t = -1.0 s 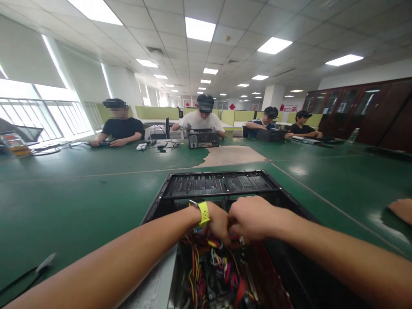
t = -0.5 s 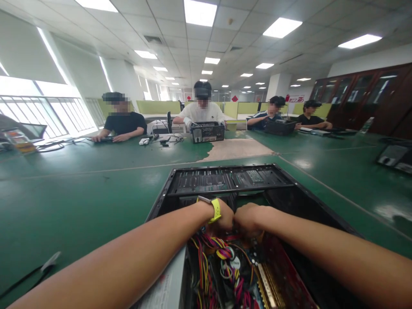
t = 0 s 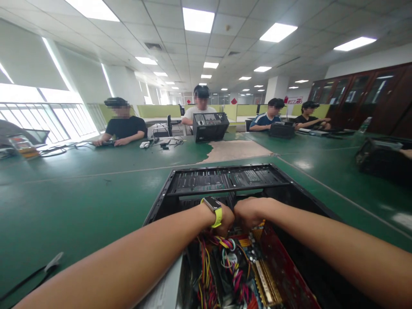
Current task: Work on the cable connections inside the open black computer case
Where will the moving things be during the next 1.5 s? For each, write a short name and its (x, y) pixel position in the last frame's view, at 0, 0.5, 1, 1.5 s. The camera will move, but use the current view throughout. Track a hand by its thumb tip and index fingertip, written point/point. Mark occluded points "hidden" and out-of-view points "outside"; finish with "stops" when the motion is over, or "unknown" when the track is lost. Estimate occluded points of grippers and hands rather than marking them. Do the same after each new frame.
left hand: (226, 241)/(223, 234) (233, 226)/(226, 225) (234, 278)/(235, 270) (231, 257)/(221, 239)
right hand: (249, 235)/(245, 229) (238, 209)/(241, 217) (241, 206)/(239, 204) (236, 232)/(234, 225)

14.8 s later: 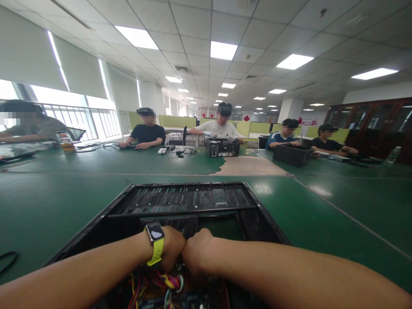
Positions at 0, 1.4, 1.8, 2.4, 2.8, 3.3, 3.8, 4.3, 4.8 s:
open black computer case: (187, 249) (187, 249) (175, 305) (208, 224) (245, 167) stops
bundle of multicolored power cables: (164, 282) (163, 281) (153, 286) (197, 222) hidden hidden hidden hidden hidden
right hand: (199, 291)/(188, 268) (196, 280)/(195, 264) (184, 308)/(192, 290) (253, 250)/(252, 243) (252, 226)/(252, 223) outside outside stops

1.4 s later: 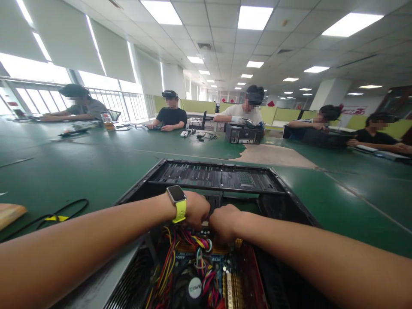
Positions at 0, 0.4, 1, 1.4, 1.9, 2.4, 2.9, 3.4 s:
open black computer case: (209, 236) (207, 259) (234, 200) (274, 152) stops
bundle of multicolored power cables: (190, 240) (184, 241) (223, 198) hidden hidden hidden hidden hidden
right hand: (218, 246)/(217, 233) (213, 264)/(218, 252) (279, 231)/(277, 225) (275, 211)/(274, 208) (247, 277)/(254, 283) (248, 283)/(257, 289) stops

